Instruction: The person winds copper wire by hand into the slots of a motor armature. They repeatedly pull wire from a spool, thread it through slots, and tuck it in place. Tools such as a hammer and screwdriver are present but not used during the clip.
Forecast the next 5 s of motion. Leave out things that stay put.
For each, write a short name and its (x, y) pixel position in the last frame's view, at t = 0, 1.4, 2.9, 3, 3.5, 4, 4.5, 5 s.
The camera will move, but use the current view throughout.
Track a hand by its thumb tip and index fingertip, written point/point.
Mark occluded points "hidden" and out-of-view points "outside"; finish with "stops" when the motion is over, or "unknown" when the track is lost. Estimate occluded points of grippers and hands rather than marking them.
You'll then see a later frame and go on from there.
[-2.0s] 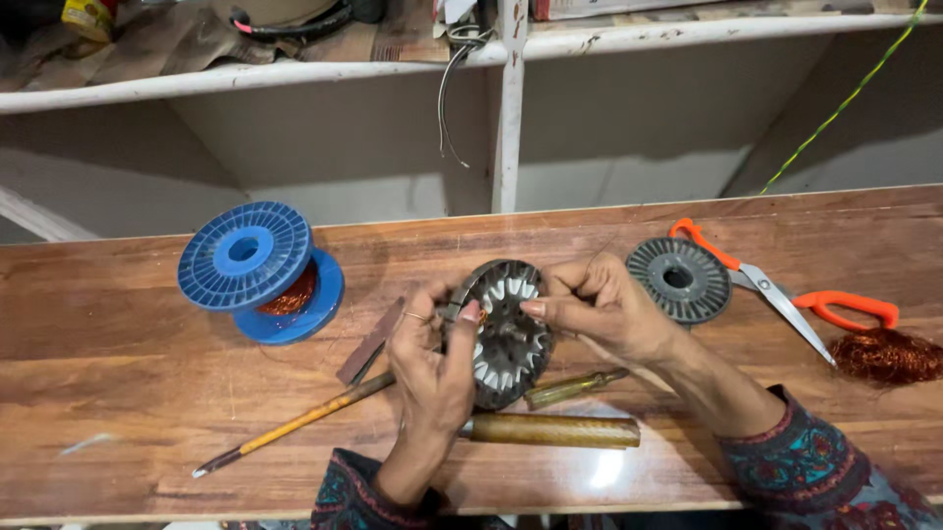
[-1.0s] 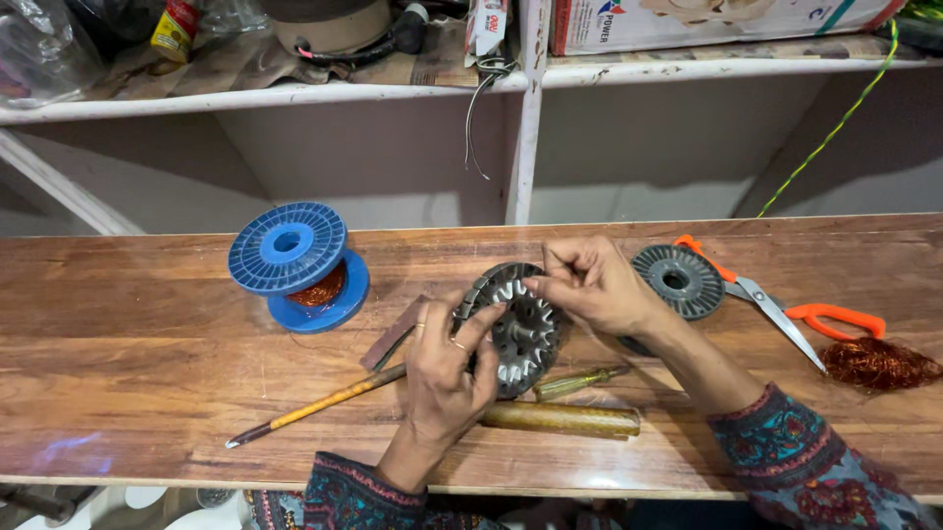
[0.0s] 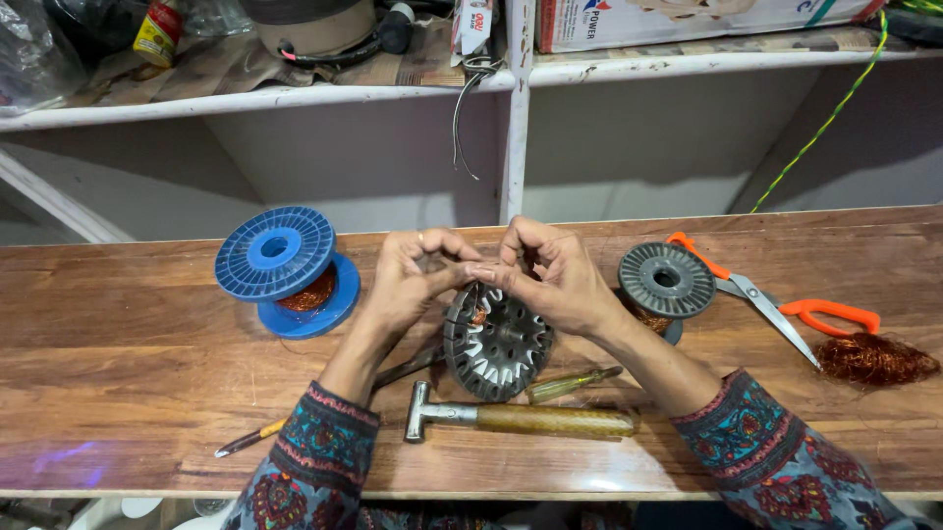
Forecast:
round slotted metal motor armature: (498, 339) (471, 314) (494, 274) (491, 274) (477, 274) (466, 259) (478, 265) (470, 268)
thin copper wire strand: (469, 269) (454, 258) (480, 224) (487, 234) (464, 249) (454, 241) (466, 246) (463, 243)
left hand: (475, 267)/(477, 261) (444, 242)/(443, 233) (473, 210)/(477, 186) (471, 219)/(474, 193) (454, 231)/(456, 203) (441, 225)/(443, 198) (448, 224)/(453, 201) (456, 230)/(460, 201)
right hand: (483, 275)/(514, 274) (464, 274)/(457, 257) (500, 253)/(490, 233) (499, 253)/(496, 241) (474, 274)/(473, 259) (462, 260)/(463, 244) (476, 262)/(478, 248) (468, 255)/(472, 240)

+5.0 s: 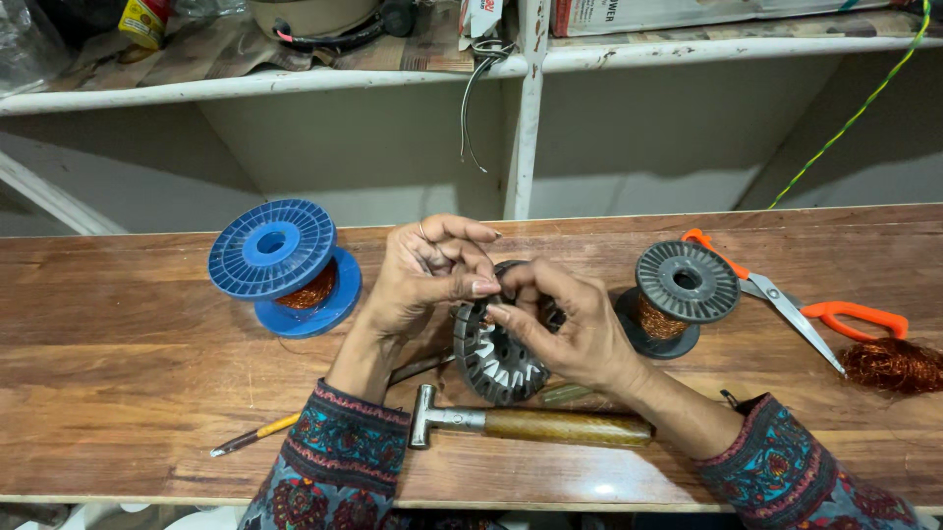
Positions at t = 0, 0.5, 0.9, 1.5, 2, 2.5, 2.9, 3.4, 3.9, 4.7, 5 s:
round slotted metal motor armature: (504, 337) (502, 339) (505, 336) (524, 335) (503, 341) (502, 346) (526, 326) (507, 336) (488, 343) (508, 360) (492, 351)
thin copper wire strand: (494, 299) (494, 293) (499, 290) (511, 295) (483, 310) (486, 312) (531, 272) (501, 254) (486, 267) (541, 355) (517, 330)
left hand: (484, 282)/(490, 237) (483, 270)/(487, 231) (483, 268)/(482, 222) (483, 277)/(490, 221) (457, 290)/(469, 239) (456, 297)/(480, 266) (504, 281)/(503, 279) (488, 279)/(483, 275) (463, 288)/(465, 279) (473, 291)/(480, 253) (508, 320)/(507, 291)
right hand: (499, 315)/(505, 292) (498, 307)/(510, 307) (512, 308)/(523, 312) (528, 308)/(539, 314) (499, 314)/(529, 291) (499, 319)/(524, 284) (547, 281)/(558, 269) (520, 252)/(522, 239) (497, 275)/(521, 272) (556, 365)/(591, 356) (538, 342)/(542, 336)

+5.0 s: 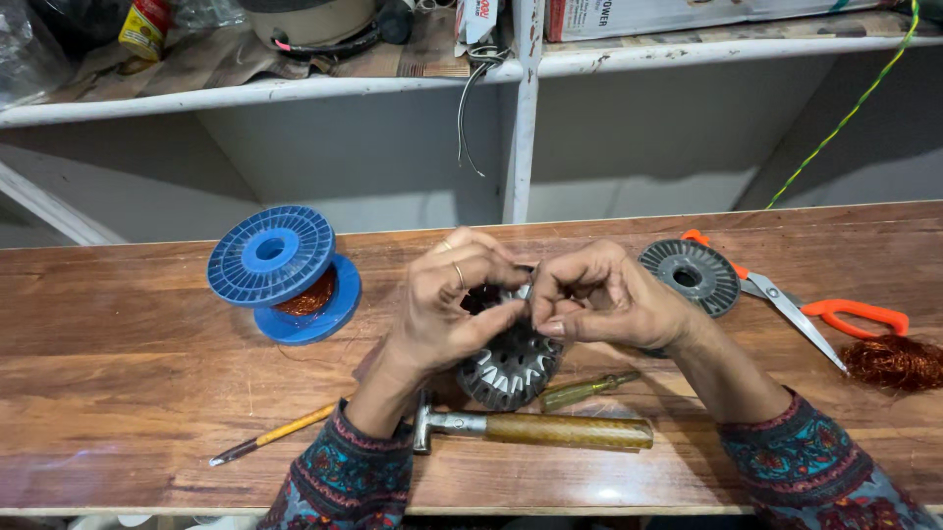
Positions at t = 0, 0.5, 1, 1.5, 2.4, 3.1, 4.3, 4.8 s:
thin copper wire strand: (532, 319) (510, 272) (491, 284) (500, 277) (512, 258) (509, 244) (527, 246) (524, 249)
left hand: (523, 310)/(521, 281) (491, 293)/(493, 283) (472, 291)/(471, 293) (473, 290)/(469, 289) (471, 275)/(473, 264) (477, 294)/(474, 278) (475, 298)/(483, 272) (468, 304)/(475, 281)
right hand: (553, 330)/(556, 325) (533, 247)/(513, 263) (512, 290)/(491, 306) (531, 269)/(506, 288) (542, 262)/(516, 250) (535, 251)/(502, 222) (564, 235)/(516, 224) (559, 241)/(511, 221)

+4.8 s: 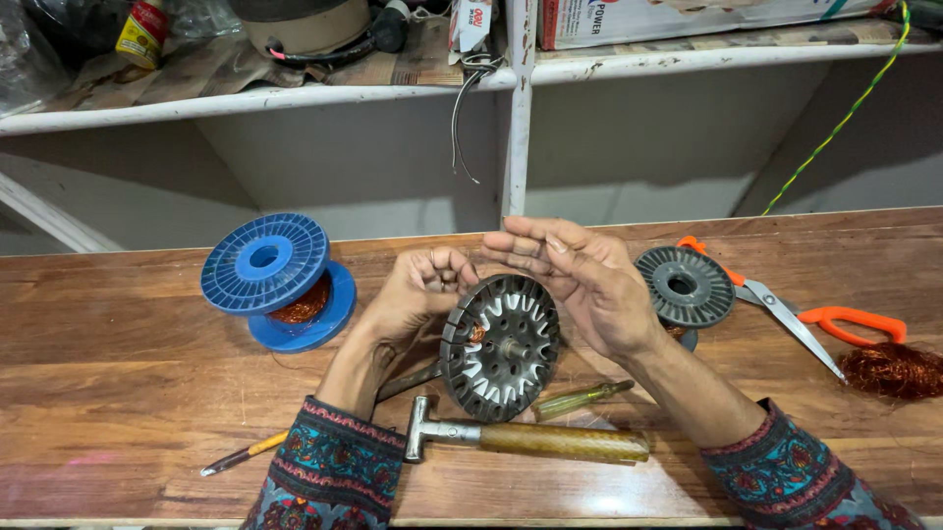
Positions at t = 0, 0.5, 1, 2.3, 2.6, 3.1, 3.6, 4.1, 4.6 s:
round slotted metal motor armature: (500, 347) (501, 344) (500, 346) (475, 327) (486, 321) (508, 319) (528, 347) (535, 330) (509, 344)
thin copper wire strand: (523, 250) (528, 251) (519, 284) (467, 309) (478, 294) (508, 295) (530, 336) (541, 314) (511, 332)
left hand: (468, 305)/(475, 283) (473, 307)/(478, 288) (487, 298)/(483, 247) (461, 332)/(469, 264) (479, 314)/(471, 282) (499, 300)/(491, 294) (515, 323)/(509, 330) (535, 290)/(512, 306) (512, 303)/(493, 302)
right hand: (557, 242)/(510, 223) (551, 245)/(511, 245) (542, 279)/(516, 303) (482, 315)/(480, 308) (488, 295)/(493, 301) (513, 298)/(514, 293) (543, 334)/(552, 322) (554, 322)/(559, 312) (524, 339)/(527, 326)

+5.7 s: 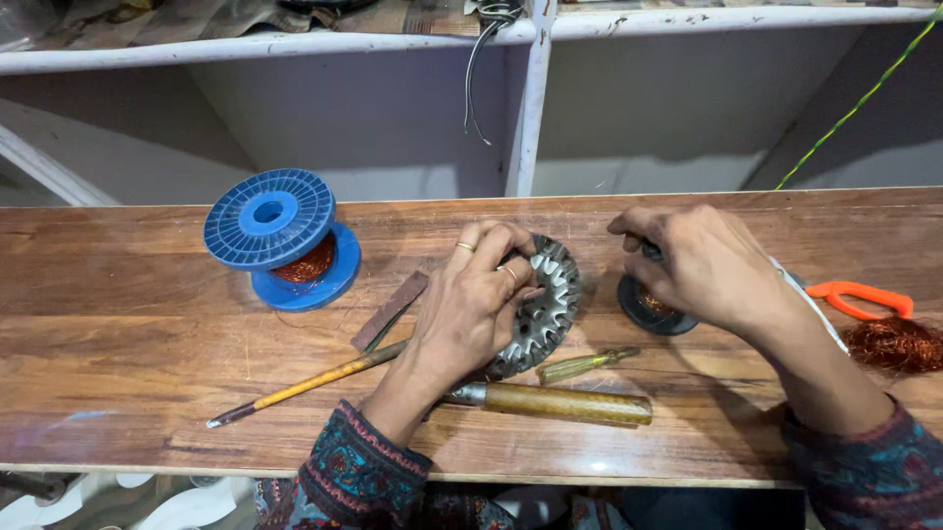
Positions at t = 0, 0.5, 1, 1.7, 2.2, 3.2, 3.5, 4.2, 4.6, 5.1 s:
round slotted metal motor armature: (523, 306) (529, 305) (527, 309) (520, 301) (522, 309) (516, 309) (516, 314) (513, 313) (514, 323) (512, 289)
black spool of copper wire: (666, 280) (680, 274) (672, 277) (688, 263) (640, 314) (711, 283) stops
thin copper wire strand: hidden hidden (676, 279) hidden hidden (670, 195) (642, 183) (655, 162) (663, 150) (658, 115)
left hand: (520, 294)/(530, 283) (530, 292)/(528, 281) (534, 297)/(525, 290) (515, 289)/(515, 281) (522, 297)/(517, 288) (519, 294)/(512, 287) (519, 299)/(509, 291) (512, 301)/(507, 293) (517, 307)/(512, 299) (519, 280)/(509, 270)
right hand: (620, 265)/(621, 231) (636, 252)/(642, 189) (705, 271)/(694, 279) (703, 196)/(726, 202) (618, 154)/(654, 181) (688, 160)/(711, 185) (717, 93)/(717, 153) (701, 162)/(710, 223) (711, 85)/(704, 99) (710, 263)/(702, 138)

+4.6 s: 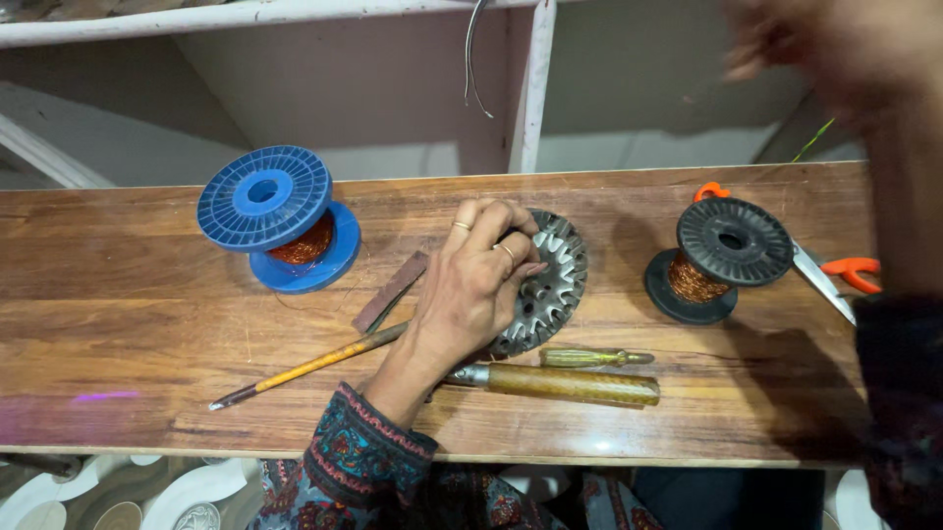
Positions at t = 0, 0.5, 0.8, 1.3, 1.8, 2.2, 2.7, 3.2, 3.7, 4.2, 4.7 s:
round slotted metal motor armature: (532, 283) (531, 245) (557, 244) (528, 259) (535, 293) (517, 273) (527, 269) (515, 275) (526, 268) (527, 270) (506, 260)
thin copper wire strand: (693, 96) (703, 36) outside (531, 237) (518, 258) (503, 253) (509, 243) (502, 244) (520, 218) (524, 182) (543, 222)
left hand: (535, 266)/(530, 256) (538, 235)/(528, 224) (557, 240)/(553, 225) (528, 250)/(520, 238) (498, 264)/(496, 270) (501, 252)/(499, 256) (472, 209)/(476, 213) (448, 198)/(451, 214) (465, 176)/(472, 196) (481, 181)/(489, 196) (475, 196)/(479, 198)
right hand: (751, 17)/(741, 35) (749, 212)/(748, 67) (774, 229)/(779, 51) (555, 249)/(549, 232) (530, 269)/(523, 239) (510, 265)/(517, 253) (524, 254)/(536, 254) (516, 256)/(519, 252) (541, 229)/(537, 225) (553, 197)/(536, 191) (561, 230)/(582, 242)

